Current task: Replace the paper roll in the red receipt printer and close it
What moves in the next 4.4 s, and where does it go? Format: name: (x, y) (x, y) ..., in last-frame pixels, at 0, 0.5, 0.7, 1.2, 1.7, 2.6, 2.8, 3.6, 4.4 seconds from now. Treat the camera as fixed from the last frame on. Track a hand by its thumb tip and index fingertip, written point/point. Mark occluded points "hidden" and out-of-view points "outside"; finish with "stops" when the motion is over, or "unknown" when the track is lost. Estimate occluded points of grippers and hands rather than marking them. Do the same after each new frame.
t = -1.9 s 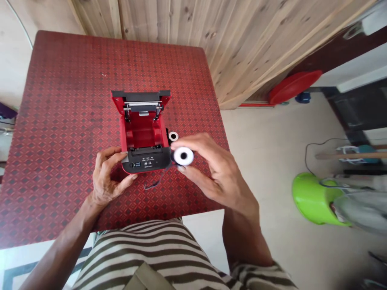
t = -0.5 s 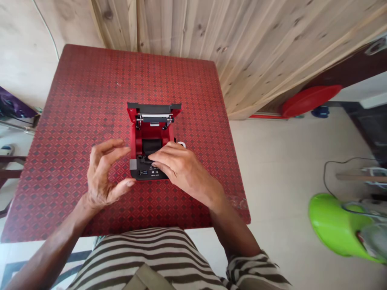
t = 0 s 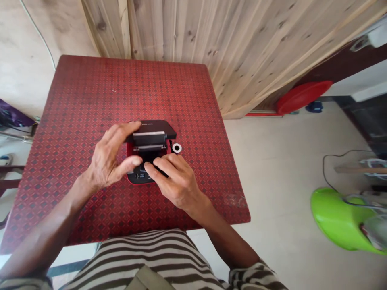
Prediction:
black paper roll with white end: (150, 155) hidden hidden hidden hidden (146, 153) (146, 152) (196, 171) (175, 180)
left hand: (141, 163)/(141, 125) (148, 185)/(148, 155) (148, 185)/(148, 156) (139, 183)/(132, 170) (143, 184)/(131, 167) stops
right hand: (152, 170)/(145, 166) (155, 173)/(147, 168) (165, 175)/(159, 165) (178, 171)/(177, 173) (178, 171)/(177, 173) (146, 144)/(141, 145) (145, 140)/(140, 142) (187, 177)/(190, 168) (174, 156)/(176, 142)

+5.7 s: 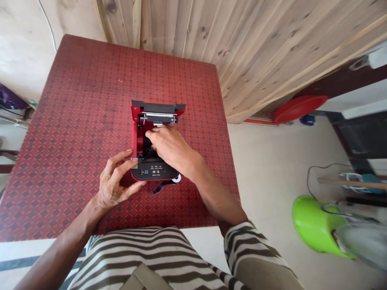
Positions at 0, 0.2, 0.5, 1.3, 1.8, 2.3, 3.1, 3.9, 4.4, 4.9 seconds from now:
black paper roll with white end: (149, 143) (151, 150) (154, 142) hidden hidden hidden (153, 145) (149, 148) (195, 134) (181, 142)
left hand: (144, 178)/(136, 161) (144, 178)/(136, 161) (141, 180)/(133, 151) (152, 186)/(155, 149) (150, 182)/(150, 152) (142, 178)/(136, 163) (143, 180)/(135, 162) (142, 177)/(134, 162) stops
right hand: (153, 138)/(148, 142) (158, 149)/(141, 149) (156, 162)/(146, 163) (161, 164)/(156, 166) (163, 168)/(164, 159) (175, 173)/(180, 168) (169, 178)/(186, 161) (151, 136)/(145, 139) (179, 143)/(184, 133) (172, 145)/(176, 139)

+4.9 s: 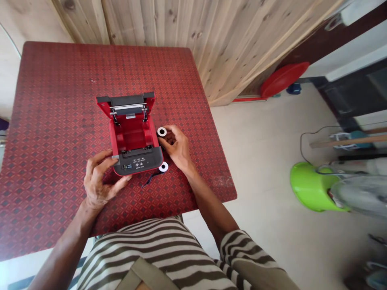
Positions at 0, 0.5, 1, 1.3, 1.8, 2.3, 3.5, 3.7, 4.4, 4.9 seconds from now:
red and black receipt printer: (132, 137) (132, 137) (134, 137) (136, 140) (137, 139) (134, 138) (133, 136) (134, 141) (137, 142) (138, 145)
black paper roll with white end: (163, 167) (162, 167) (127, 141) (125, 140) (126, 141) (126, 138) (119, 138) (123, 144) hidden hidden
left hand: (130, 173)/(117, 159) (131, 173)/(117, 158) (131, 175)/(117, 159) (130, 175)/(118, 159) (130, 174)/(118, 159) (124, 178)/(115, 156) (107, 128)/(94, 90) (116, 152)/(116, 116) (136, 180)/(128, 148) (128, 176)/(120, 162)
right hand: (156, 138)/(159, 132) (163, 171)/(163, 166) (141, 138)/(132, 139) (134, 133)/(132, 139) (134, 133)/(132, 140) (132, 156)/(134, 159) (144, 155)/(133, 160) (144, 160)/(132, 163) (143, 162)/(137, 157) (160, 170)/(161, 164)

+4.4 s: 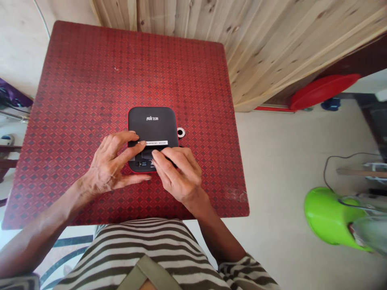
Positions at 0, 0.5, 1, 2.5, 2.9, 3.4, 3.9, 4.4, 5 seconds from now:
red and black receipt printer: (153, 139) (153, 141) (154, 141) (151, 133) (147, 132) stops
black paper roll with white end: hidden hidden hidden (197, 135) (185, 156) (209, 178) (185, 156) (182, 153) (182, 153)
left hand: (147, 178)/(146, 144) (139, 172)/(135, 157) (141, 172)/(133, 154) (144, 171)/(133, 153) stops
right hand: (159, 161)/(154, 156) (173, 171)/(175, 165) (172, 171)/(175, 165) (183, 144)/(184, 134) (181, 161)/(180, 156) (198, 181)/(190, 168) (183, 162)/(177, 155) (181, 161)/(172, 153) (183, 140)/(181, 129)

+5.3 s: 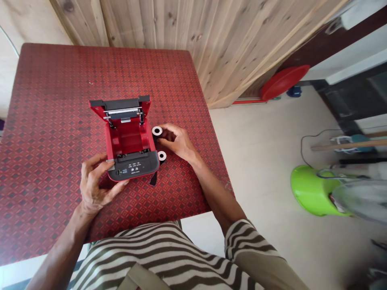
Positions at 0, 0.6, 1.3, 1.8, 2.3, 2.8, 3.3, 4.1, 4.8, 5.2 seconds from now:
red and black receipt printer: (128, 140) (130, 142) (133, 140) (129, 143) (132, 144) (132, 148) (134, 149) (134, 149) (132, 140) (133, 141)
black paper roll with white end: (157, 132) (151, 126) (129, 145) (127, 143) hidden hidden hidden hidden (130, 145) (126, 144)
left hand: (127, 177)/(113, 162) (128, 179)/(114, 162) (128, 179)/(114, 162) (101, 157)/(83, 125) (127, 174)/(124, 137) (135, 180)/(129, 150) (129, 179)/(114, 162) stops
right hand: (158, 139)/(155, 131) (149, 139)/(145, 124) (132, 137)/(130, 144) (132, 160)/(128, 164) (139, 162)/(136, 162) (135, 166)/(135, 157) (162, 145)/(157, 143) (159, 151)/(152, 147) (168, 143)/(163, 142) (130, 140)/(126, 142)

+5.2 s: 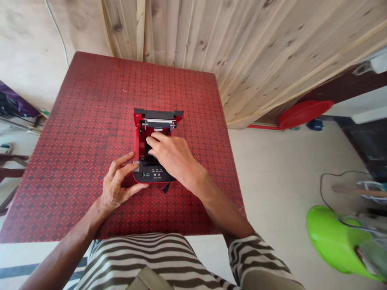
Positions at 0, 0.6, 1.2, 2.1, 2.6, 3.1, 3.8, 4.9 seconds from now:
black paper roll with white end: (182, 165) (182, 165) (182, 165) (184, 165) (190, 163) (151, 148) (153, 150) hidden
black paper roll with white end: (151, 149) (156, 149) (191, 137) (181, 146) stops
left hand: (147, 183)/(137, 164) (146, 182)/(137, 164) (146, 179)/(137, 163) (146, 180)/(138, 162) (147, 181)/(138, 163) (148, 184)/(138, 163) (145, 185)/(137, 163) (153, 184)/(157, 155)
right hand: (154, 146)/(149, 147) (159, 151)/(153, 148) (184, 139)/(190, 136) (187, 167)/(183, 160) (182, 169)/(176, 154) (155, 144)/(151, 147) (153, 167)/(146, 165) (163, 173)/(155, 170)

